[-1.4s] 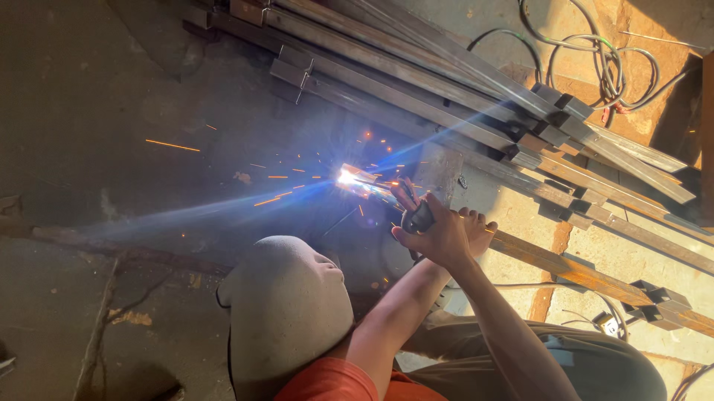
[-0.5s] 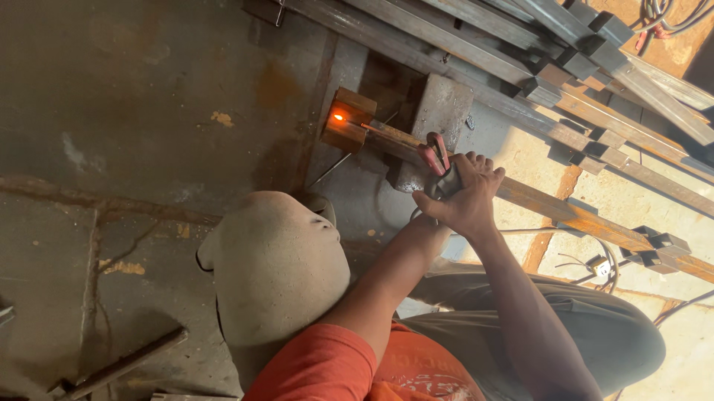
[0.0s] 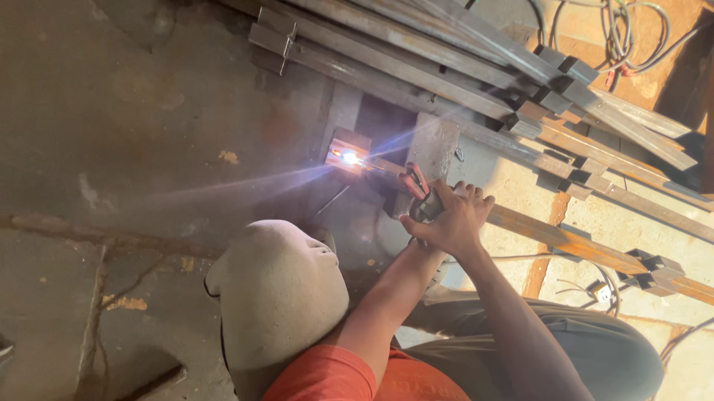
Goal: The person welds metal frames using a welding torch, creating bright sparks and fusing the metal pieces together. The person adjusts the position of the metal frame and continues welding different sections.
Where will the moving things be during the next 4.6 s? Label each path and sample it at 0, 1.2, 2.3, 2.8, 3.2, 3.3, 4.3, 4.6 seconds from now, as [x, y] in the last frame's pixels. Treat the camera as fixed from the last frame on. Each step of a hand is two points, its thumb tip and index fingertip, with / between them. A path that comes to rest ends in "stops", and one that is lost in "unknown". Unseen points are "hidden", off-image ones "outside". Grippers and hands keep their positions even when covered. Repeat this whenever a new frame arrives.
red and black welding electrode holder: [422, 195] [426, 198] [427, 209] [423, 211] [423, 218] [423, 220] [436, 255] [433, 238]
rusty square metal tube with brackets: [529, 227] [538, 236] [542, 239] [544, 241] [548, 246] [550, 248] [556, 271] [555, 260]
left hand: [447, 198]/[453, 188] [475, 216]/[474, 206] [482, 225]/[480, 215] [490, 223]/[491, 213] [497, 223]/[496, 218] [498, 226]/[498, 221] [501, 251]/[502, 241] [499, 239]/[499, 229]
right hand: [405, 224]/[430, 190] [407, 231]/[437, 201] [407, 236]/[431, 202] [406, 239]/[432, 211] [408, 245]/[432, 204] [407, 250]/[432, 212] [421, 283]/[447, 256] [418, 267]/[443, 238]

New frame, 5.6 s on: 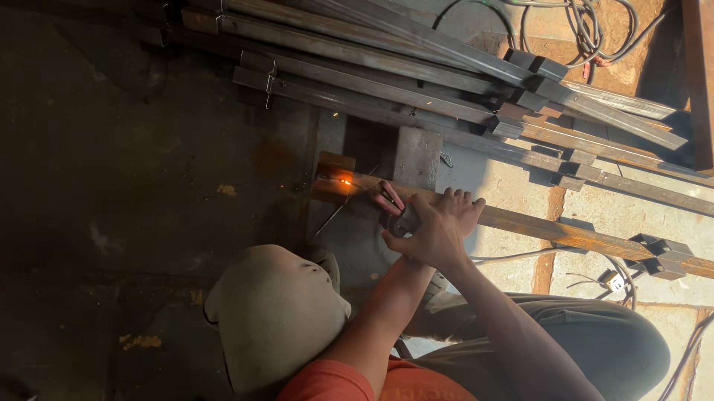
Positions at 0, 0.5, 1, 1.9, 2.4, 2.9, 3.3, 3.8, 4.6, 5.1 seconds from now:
red and black welding electrode holder: [398, 212] [422, 229] [397, 224] [400, 224] [424, 222] [439, 224] [454, 226] [428, 221] [384, 224] [376, 219]
rusty square metal tube with brackets: [521, 224] [535, 240] [505, 234] [512, 236] [500, 237] [499, 237] [498, 239] [499, 242] [494, 237] [496, 236]
left hand: [475, 215]/[473, 204] [490, 230]/[490, 220] [465, 231]/[464, 221] [467, 224]/[469, 215] [430, 210]/[441, 222] [447, 197]/[454, 205] [442, 205]/[461, 208] [439, 219]/[449, 223] [466, 227]/[466, 218] [468, 223]/[469, 216]
right hand: [388, 237]/[409, 207] [411, 256]/[429, 227] [386, 251]/[407, 226] [385, 247]/[405, 212] [405, 249]/[429, 226] [416, 247]/[438, 227] [427, 244]/[451, 229] [407, 242]/[431, 220] [368, 243]/[386, 215] [363, 239]/[380, 212]

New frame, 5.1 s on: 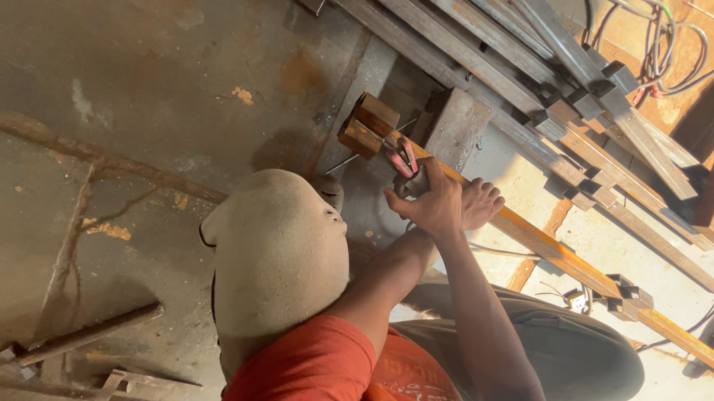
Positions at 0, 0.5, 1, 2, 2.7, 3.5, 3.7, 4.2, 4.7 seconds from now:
red and black welding electrode holder: [409, 174] [408, 168] [406, 155] [409, 147] [409, 146] [405, 147] [424, 153] [421, 166] [417, 163]
left hand: [491, 206]/[493, 199] [490, 206]/[492, 197] [486, 201]/[487, 193] [482, 202]/[485, 193] [485, 193]/[487, 190] [482, 202]/[484, 196] [479, 203]/[481, 194] [473, 206]/[473, 198] [480, 198]/[479, 192]
right hand: [388, 193]/[415, 167] [388, 187]/[415, 166] [386, 177]/[409, 157] [387, 170]/[409, 156] [389, 168]/[411, 158] [387, 169]/[413, 154] [398, 174]/[423, 158] [398, 188]/[426, 171] [393, 183]/[423, 167]

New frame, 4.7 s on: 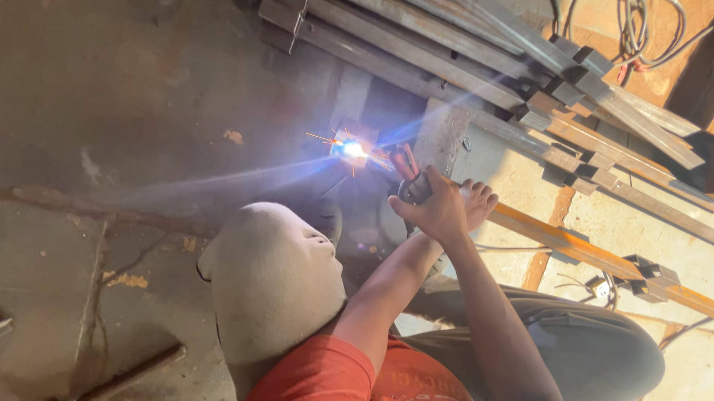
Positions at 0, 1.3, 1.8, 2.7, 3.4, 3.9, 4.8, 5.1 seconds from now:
red and black welding electrode holder: [413, 178] [405, 180] [402, 182] [408, 183] [417, 187] [418, 190] [550, 145] [561, 151]
rusty square metal tube with brackets: [519, 223] [536, 224] [526, 221] [537, 224] [543, 225] [548, 230] [545, 196] [531, 191]
left hand: [486, 202]/[484, 196] [488, 206]/[492, 197] [478, 208]/[481, 199] [487, 207]/[487, 199] [489, 209]/[490, 201] [491, 212]/[493, 204] [489, 186]/[489, 174] [480, 176]/[482, 169]
right hand: [392, 202]/[420, 181] [386, 207]/[407, 181] [385, 206]/[412, 184] [395, 206]/[418, 186] [399, 209]/[427, 190] [399, 211]/[422, 189] [505, 148]/[526, 149] [521, 145]/[546, 144]

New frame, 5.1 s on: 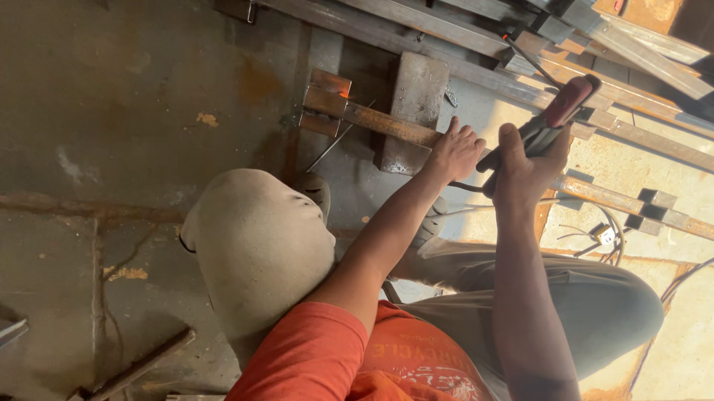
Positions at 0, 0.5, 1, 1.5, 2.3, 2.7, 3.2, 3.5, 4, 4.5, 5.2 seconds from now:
red and black welding electrode holder: [547, 126] [449, 148] [369, 148] [372, 152] [353, 148] [350, 145] [345, 139] [341, 137] [347, 143] [343, 145] [349, 145]
rusty square metal tube with brackets: [520, 169] [479, 149] stops
left hand: [473, 151]/[474, 143] [370, 202]/[377, 187] [368, 265]/[376, 243] [384, 272]/[389, 253] [360, 263]/[367, 245] [358, 259]/[364, 243] [348, 250]/[357, 234] [347, 247]/[355, 234] [356, 244]/[360, 232] [352, 247]/[357, 234] [356, 241]/[359, 230]
right hand: [503, 124]/[531, 118] [418, 144]/[434, 147] [341, 152]/[362, 155] [345, 155]/[367, 156] [329, 153]/[351, 153] [326, 153]/[349, 154] [322, 146]/[343, 145] [320, 147]/[342, 142] [324, 149]/[344, 149] [320, 152]/[342, 152] [325, 148]/[347, 148]

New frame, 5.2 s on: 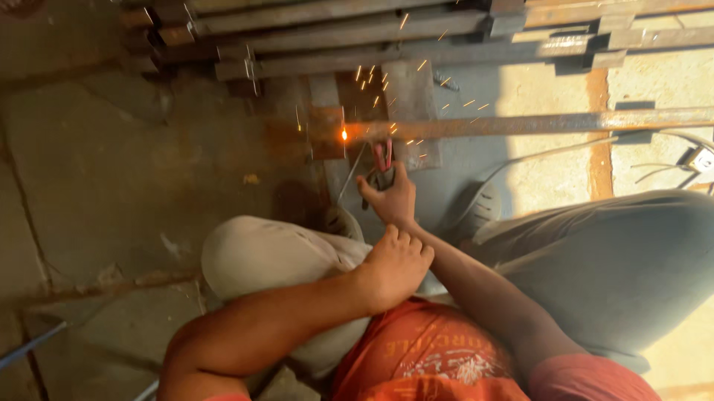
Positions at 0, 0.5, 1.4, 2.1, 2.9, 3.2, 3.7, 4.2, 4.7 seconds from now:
red and black welding electrode holder: [383, 169] [437, 151] [635, 135] [433, 143] [376, 152] [375, 153] [368, 150] [372, 155] [369, 157]
left hand: [416, 266]/[417, 254] [423, 259]/[424, 249] [487, 114]/[482, 117] [395, 274]/[403, 255] [411, 277]/[412, 261] [407, 271]/[410, 254] [396, 270]/[403, 253] [402, 266]/[404, 258] [401, 267]/[403, 255]
right hand: [359, 180]/[382, 173] [407, 152]/[430, 149] [606, 115]/[653, 115] [409, 148]/[427, 146] [353, 165]/[374, 157] [352, 164]/[374, 157] [348, 163]/[365, 156] [347, 162]/[370, 155] [348, 169]/[370, 163]

